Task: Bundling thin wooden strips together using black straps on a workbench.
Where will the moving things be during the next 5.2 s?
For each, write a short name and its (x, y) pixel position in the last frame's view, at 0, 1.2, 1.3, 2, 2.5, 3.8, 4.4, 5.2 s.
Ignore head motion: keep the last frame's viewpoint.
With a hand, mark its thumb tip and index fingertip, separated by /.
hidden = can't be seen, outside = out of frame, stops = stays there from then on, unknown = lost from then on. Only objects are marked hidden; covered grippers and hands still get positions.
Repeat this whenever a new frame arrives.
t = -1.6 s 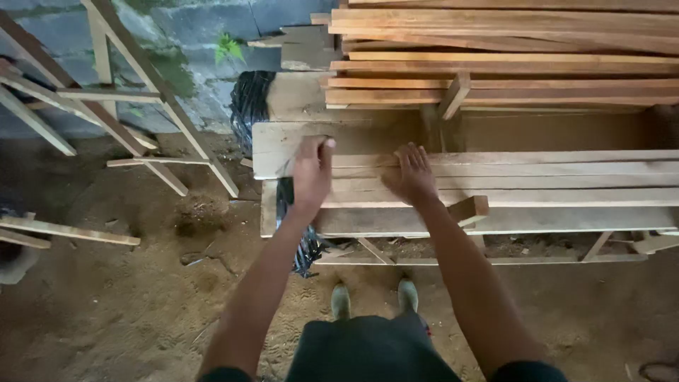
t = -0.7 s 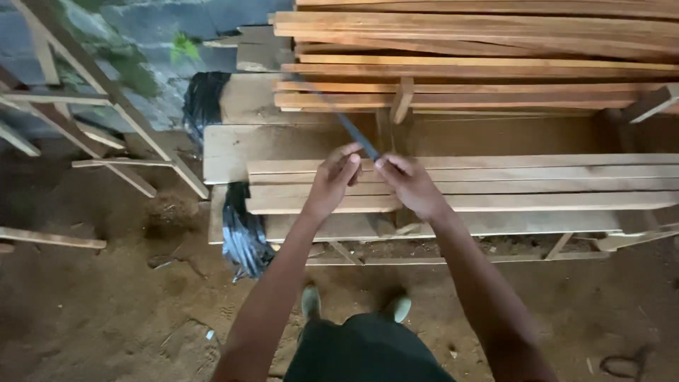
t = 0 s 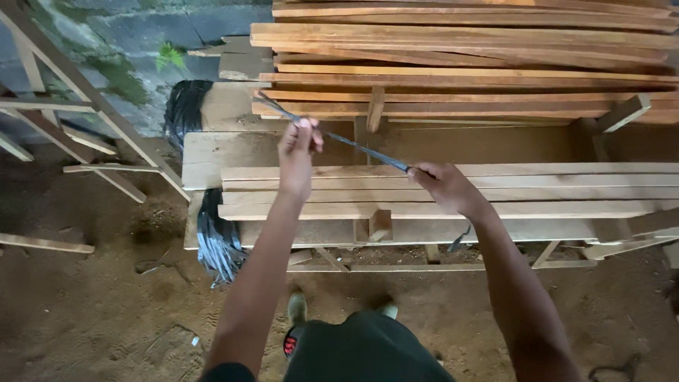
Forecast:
black plastic strap: (395, 163) (433, 119) (418, 117) (435, 126) (448, 115) (454, 124) (457, 138) (448, 161)
left hand: (303, 121)/(316, 124) (416, 141)/(410, 142) (408, 147)/(404, 141) (370, 119)/(371, 119) (365, 117)/(365, 117) (405, 128)/(403, 125) (456, 228)/(451, 227) (427, 231)/(422, 221)
right hand: (415, 177)/(411, 186) (445, 132)/(470, 118) (421, 141)/(436, 109) (462, 136)/(456, 136) (530, 128)/(516, 120) (481, 130)/(479, 124) (467, 139)/(463, 138) (465, 154)/(460, 160)

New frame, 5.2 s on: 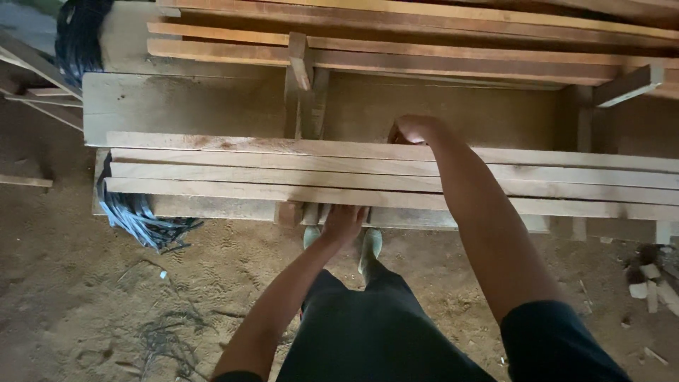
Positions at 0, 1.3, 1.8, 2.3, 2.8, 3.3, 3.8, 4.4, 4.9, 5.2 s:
black plastic strap: (394, 136) (429, 148) (404, 165) (394, 174) (356, 179) (357, 195) (347, 197) (345, 198) (334, 196) (337, 180)
left hand: (364, 212)/(362, 200) (373, 214)/(367, 210) (372, 215)/(369, 220) (354, 252)/(353, 261) (349, 245)/(351, 248) (342, 254)/(346, 256) (333, 284)/(333, 286) (336, 245)/(336, 226) (335, 173)/(338, 181) (336, 129)/(338, 138)
right hand: (408, 132)/(405, 137) (391, 143)/(396, 140) (403, 196)/(408, 182) (397, 214)/(397, 199) (349, 232)/(345, 218) (359, 244)/(351, 225) (350, 208)/(350, 203) (351, 232)/(349, 228) (338, 202)/(351, 211) (342, 138)/(354, 151)

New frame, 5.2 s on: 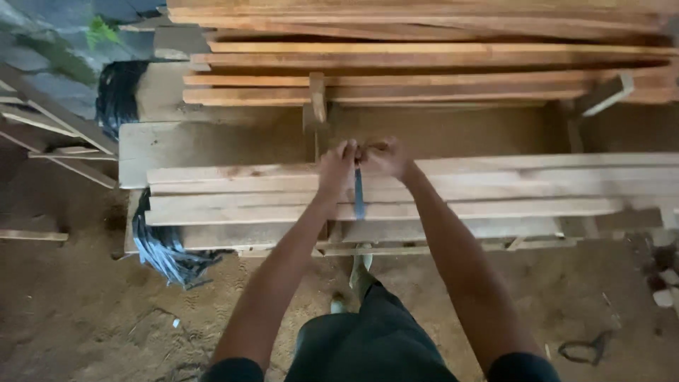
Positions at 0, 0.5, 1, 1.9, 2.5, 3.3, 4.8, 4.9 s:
left hand: (355, 143)/(356, 153) (350, 135)/(352, 156) (362, 145)/(365, 144) (357, 142)/(354, 150) (368, 159)/(376, 162) (363, 143)/(376, 159) (354, 145)/(354, 158) (354, 146)/(350, 159)
right hand: (362, 150)/(374, 160) (373, 146)/(364, 137) (375, 135)/(373, 130) (367, 148)/(366, 146) (367, 137)/(372, 140) (367, 154)/(369, 152) (359, 145)/(364, 138) (363, 148)/(366, 144)

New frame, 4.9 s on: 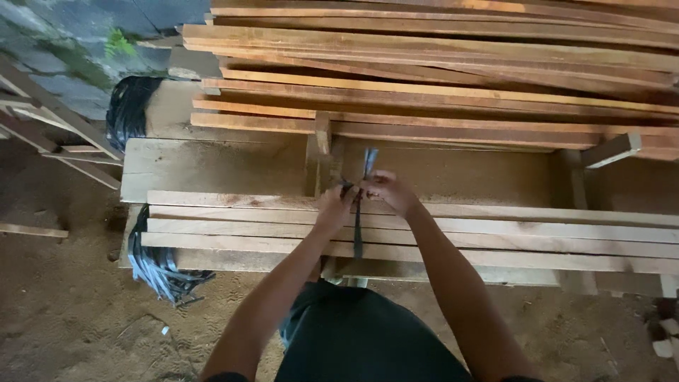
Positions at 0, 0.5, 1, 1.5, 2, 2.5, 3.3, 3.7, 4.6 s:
left hand: (356, 183)/(351, 194) (357, 196)/(350, 204) (355, 189)/(345, 201) (357, 173)/(366, 191) (349, 203)/(355, 219) (351, 206)/(357, 223) (347, 187)/(354, 205) (350, 200)/(358, 218) (349, 200)/(356, 202)
right hand: (365, 184)/(369, 180) (364, 173)/(369, 172) (366, 176)/(364, 176) (370, 175)/(371, 182) (376, 160)/(370, 167) (358, 159)/(362, 164) (354, 165)/(352, 174) (371, 162)/(381, 170) (350, 162)/(355, 168)

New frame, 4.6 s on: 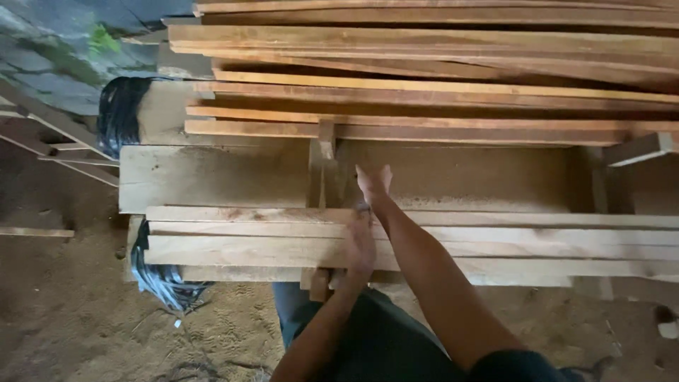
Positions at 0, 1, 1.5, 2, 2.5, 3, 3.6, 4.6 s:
black plastic strap: (367, 214) (374, 230) (369, 231) (367, 222) (369, 231) (367, 234) (367, 243) (372, 239)
left hand: (361, 214)/(368, 213) (365, 211)/(375, 215) (359, 227)/(356, 215) (366, 220)/(366, 214) (366, 209)/(379, 221) (359, 219)/(372, 218) (360, 211)/(363, 230) (372, 223)/(372, 222)
right hand: (359, 167)/(364, 173) (365, 170)/(365, 178) (358, 164)/(366, 174) (353, 164)/(380, 163) (363, 169)/(364, 179) (354, 170)/(358, 186) (359, 165)/(359, 176) (371, 172)/(374, 176)

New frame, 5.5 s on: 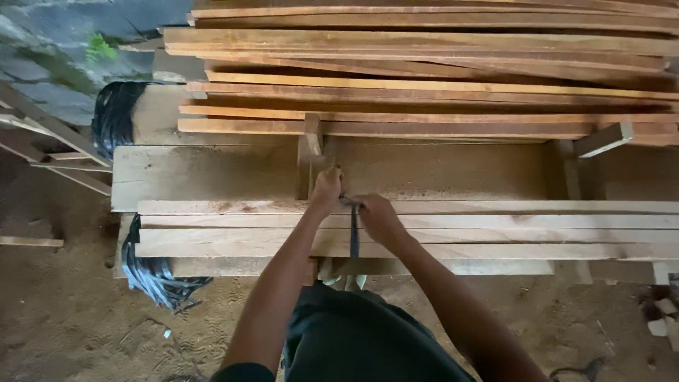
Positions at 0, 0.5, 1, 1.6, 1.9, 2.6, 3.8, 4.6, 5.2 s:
left hand: (336, 163)/(341, 183) (343, 175)/(327, 173) (354, 183)/(349, 188) (352, 189)/(351, 189) (344, 200)/(347, 192) (356, 205)/(346, 183) (354, 202)/(342, 195) (351, 199)/(338, 197) (347, 191)/(344, 186)
right hand: (359, 205)/(353, 207) (356, 210)/(349, 203) (355, 210)/(346, 204) (374, 187)/(371, 196) (348, 175)/(352, 170) (349, 179)/(354, 175) (352, 200)/(349, 193) (352, 202)/(360, 203) (356, 194)/(354, 193)

